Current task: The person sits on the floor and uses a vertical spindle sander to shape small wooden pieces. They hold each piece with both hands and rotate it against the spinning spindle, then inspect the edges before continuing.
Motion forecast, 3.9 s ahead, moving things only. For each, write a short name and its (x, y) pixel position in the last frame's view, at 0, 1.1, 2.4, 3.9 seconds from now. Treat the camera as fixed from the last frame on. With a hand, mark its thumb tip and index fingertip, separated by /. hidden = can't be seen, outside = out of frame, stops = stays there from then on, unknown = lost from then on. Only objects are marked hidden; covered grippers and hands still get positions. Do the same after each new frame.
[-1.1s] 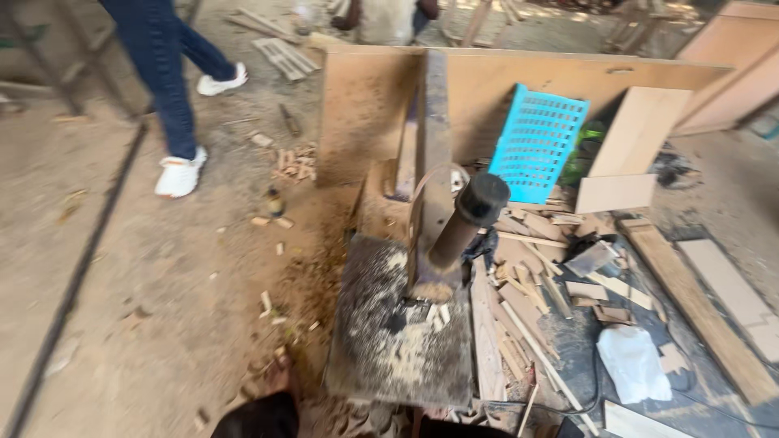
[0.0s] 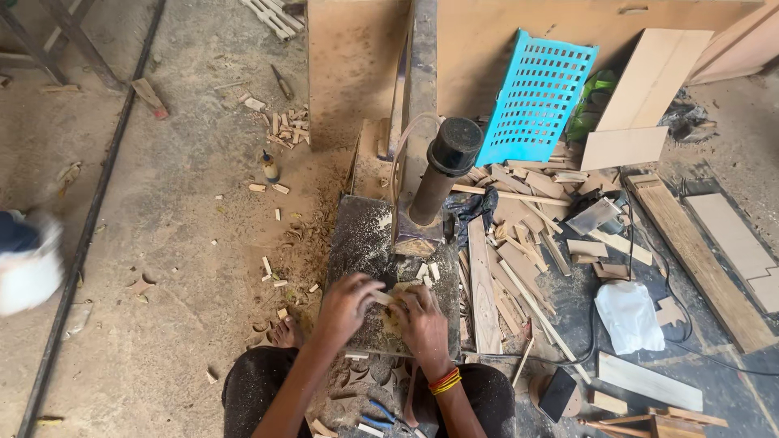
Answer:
small pale wooden strip: (382, 297) (398, 278) hidden (395, 283)
left hand: (373, 294)/(380, 284) (389, 282)/(381, 269) (374, 278)/(379, 267) (385, 289)/(382, 283)
right hand: (391, 305)/(398, 296) (407, 281)/(418, 276) (368, 302)/(384, 269) (405, 286)/(415, 281)

